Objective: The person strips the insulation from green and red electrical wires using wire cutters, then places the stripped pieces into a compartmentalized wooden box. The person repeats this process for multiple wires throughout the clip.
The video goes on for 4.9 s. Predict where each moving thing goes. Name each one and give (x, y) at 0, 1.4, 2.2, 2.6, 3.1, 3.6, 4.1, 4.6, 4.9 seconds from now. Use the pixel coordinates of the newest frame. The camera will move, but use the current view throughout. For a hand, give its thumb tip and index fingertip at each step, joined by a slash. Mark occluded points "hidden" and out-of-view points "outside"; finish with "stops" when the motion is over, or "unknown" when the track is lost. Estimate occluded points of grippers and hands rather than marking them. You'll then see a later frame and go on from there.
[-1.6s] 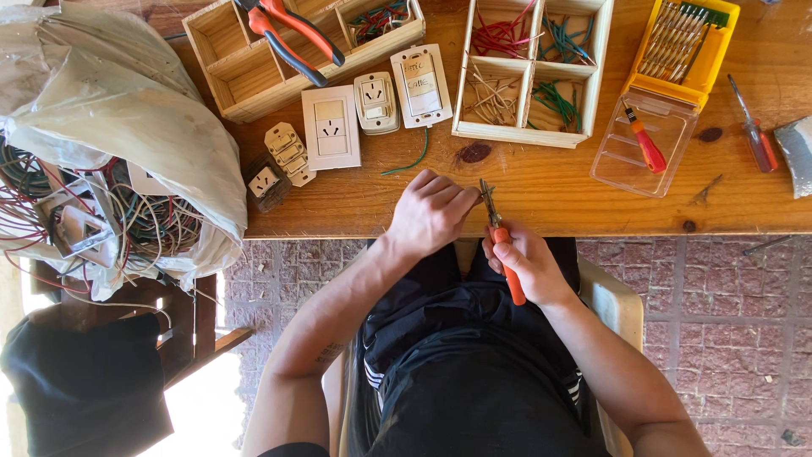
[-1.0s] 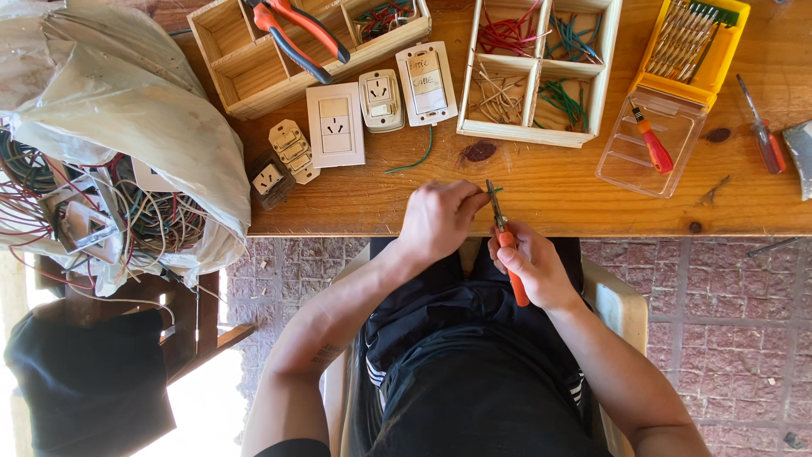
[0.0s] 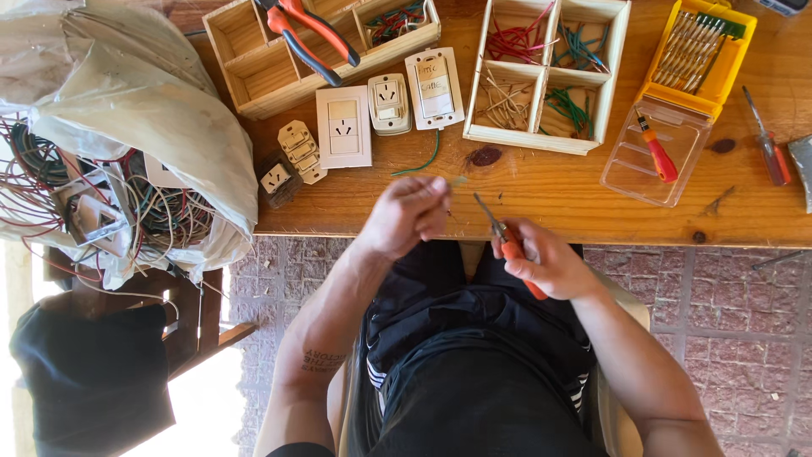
orange-handled spring cutters: (509, 246) (508, 196) stops
short green wire: (452, 184) (425, 184) (495, 216) (495, 221) (497, 215) (497, 212) (493, 216) (483, 209) (482, 210)
left hand: (441, 180)/(451, 201) (424, 187)/(429, 185) (491, 219)/(495, 214) (489, 223)/(493, 205) (493, 215)/(490, 214) (493, 216)/(491, 211) (494, 224)/(495, 229) (477, 197)/(475, 190) (467, 207)/(465, 197)
right hand: (506, 268)/(495, 232) (594, 154)/(596, 148) (505, 210)/(501, 236) (500, 220)/(504, 234) (506, 211)/(506, 222) (503, 211)/(505, 215) (499, 215)/(503, 212) (495, 218)/(490, 210) (499, 225)/(499, 224)

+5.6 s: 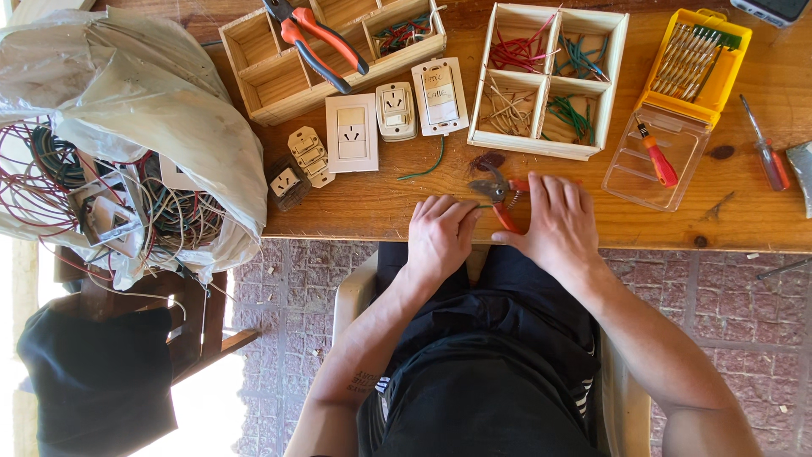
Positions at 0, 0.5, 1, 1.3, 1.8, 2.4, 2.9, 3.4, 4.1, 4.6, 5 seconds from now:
orange-handled spring cutters: (510, 197) (511, 252) (507, 251) (508, 250) (508, 250) (504, 252) (508, 205) (500, 195) stops
short green wire: (481, 207) (473, 200) (488, 204) (492, 203) (492, 202) (486, 201) (466, 187) (484, 209) (419, 198) (439, 198) (409, 179)
left hand: (479, 209)/(476, 207) (462, 206)/(466, 208) (485, 211)/(481, 204) (485, 207)/(477, 212) (486, 206)/(477, 208) (478, 206)/(481, 222) (456, 195)/(459, 190) (475, 206)/(474, 207) (417, 201)/(421, 205) (436, 201)/(436, 207) (405, 180)/(407, 179)
right hand: (498, 238)/(533, 176) (506, 262)/(498, 235) (500, 265)/(498, 237) (503, 264)/(500, 237) (502, 265)/(503, 235) (499, 269)/(501, 236) (499, 234)/(522, 189) (510, 197)/(482, 215) (580, 187)/(592, 181) (443, 59)/(437, 55) (412, 124)/(420, 159)

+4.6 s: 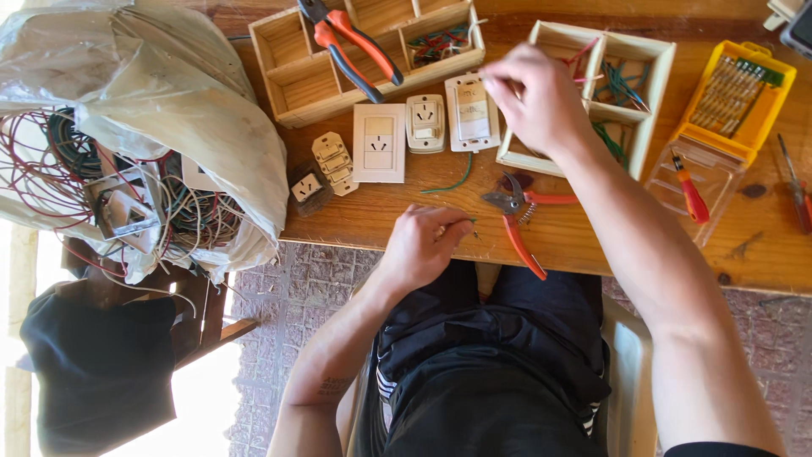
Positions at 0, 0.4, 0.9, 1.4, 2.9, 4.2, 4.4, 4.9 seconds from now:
short green wire: (472, 221) (443, 199) (496, 212) (530, 214) (575, 197) (600, 161) (602, 160) hidden
left hand: (469, 223)/(468, 228) (440, 200)/(441, 199) (488, 213)/(484, 215) (526, 215)/(518, 211) (565, 183)/(540, 217) (608, 164)/(592, 134) (534, 157)/(532, 141) (467, 187)/(463, 175)
right hand: (489, 80)/(483, 74) (452, 144)/(455, 179) (503, 212)/(502, 217) (536, 214)/(533, 220) (599, 200)/(600, 199) (621, 160)/(628, 161) (647, 138)/(649, 147) (559, 218)/(560, 212)

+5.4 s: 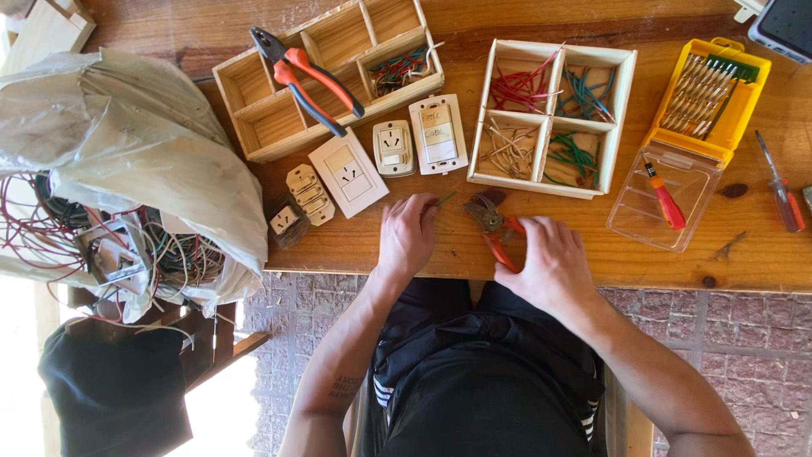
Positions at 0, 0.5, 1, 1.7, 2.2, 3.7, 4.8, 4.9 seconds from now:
orange-handled spring cutters: (504, 232) (513, 272) (490, 288) (484, 274) (496, 263) (501, 262) stops
long curved green wire: (439, 202) (437, 202) (438, 207) (468, 225) (479, 219) (469, 220) (477, 222) (478, 204)
left hand: (436, 206)/(436, 201) (433, 220)/(420, 199) (429, 217)/(422, 213) (458, 237)/(450, 228) (459, 237)/(460, 234) (462, 229)/(466, 227) (468, 239)/(472, 236) (468, 241)/(473, 238)
right hand: (493, 267)/(522, 222) (520, 291)/(501, 267) (487, 298)/(474, 285) (476, 280)/(465, 284) (494, 275)/(478, 263) (516, 270)/(477, 268) (522, 273)/(485, 268) (522, 270)/(488, 264)

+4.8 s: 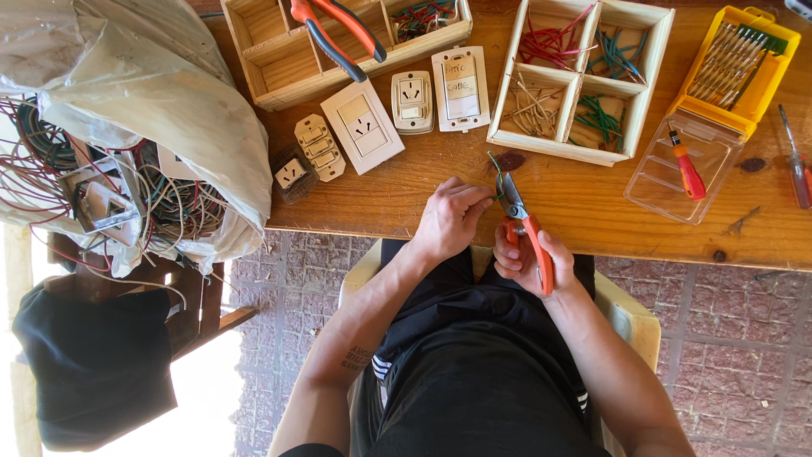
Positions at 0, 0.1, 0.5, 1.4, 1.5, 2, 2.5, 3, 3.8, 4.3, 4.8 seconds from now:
orange-handled spring cutters: (525, 228) (524, 227) (555, 217) (558, 246) (553, 250) (538, 249) (536, 249) (535, 249) (541, 249) (537, 249) (529, 256)
long curved green wire: (499, 183) (501, 165) (511, 154) (510, 165) (505, 176) (523, 209) (528, 211) (528, 210) (533, 209) (528, 209) (522, 212)
short green wire offcut: hidden (493, 199) (454, 164) (450, 169) stops
left hand: (490, 199)/(494, 197) (489, 201)/(495, 198) (450, 170)/(451, 156) (490, 171)/(500, 158) (485, 179)/(492, 170) (511, 213)/(511, 209) (521, 211)/(512, 213) (519, 210)/(512, 212) (520, 214)/(525, 210) (519, 212)/(518, 213) (509, 222)/(506, 219)
right hand: (544, 236)/(504, 231) (543, 234)/(506, 228) (578, 224)/(526, 206) (572, 256)/(538, 233) (559, 256)/(530, 242) (527, 252)/(518, 255) (524, 256)/(520, 258) (526, 260)/(518, 257) (530, 260)/(525, 265) (524, 262)/(521, 257) (517, 271)/(519, 260)

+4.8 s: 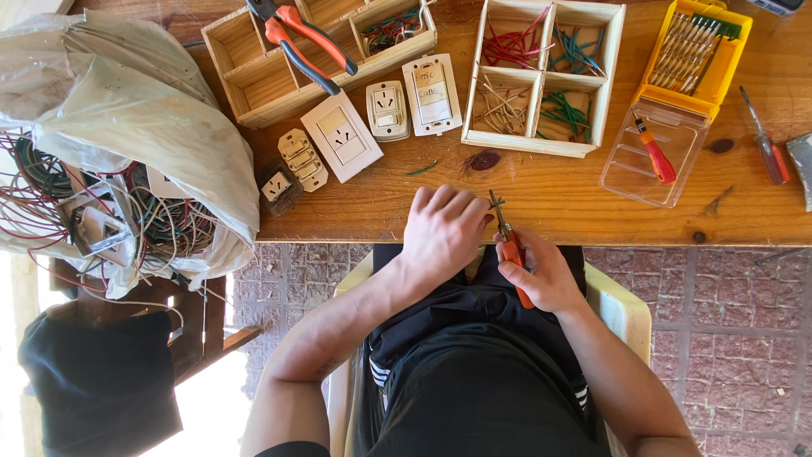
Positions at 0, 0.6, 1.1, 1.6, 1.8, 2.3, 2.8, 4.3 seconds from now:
orange-handled spring cutters: (510, 249) (510, 247) (511, 240) (505, 199) stops
long curved green wire: (495, 204) (491, 200) (464, 176) (476, 195) (484, 207) (451, 201) (423, 196) (483, 207)
left hand: (484, 216)/(481, 212) (487, 210)/(478, 204) (454, 175)/(459, 193) (473, 197)/(469, 193) (482, 206)/(476, 201) (457, 209)/(464, 216) (419, 197)/(422, 200) (478, 208)/(471, 207)
right hand: (498, 264)/(500, 253) (498, 263)/(502, 255) (494, 262)/(503, 243) (495, 207)/(490, 187) (488, 213)/(488, 207) (531, 198)/(534, 196) (460, 94)/(464, 95) (490, 204)/(492, 205)

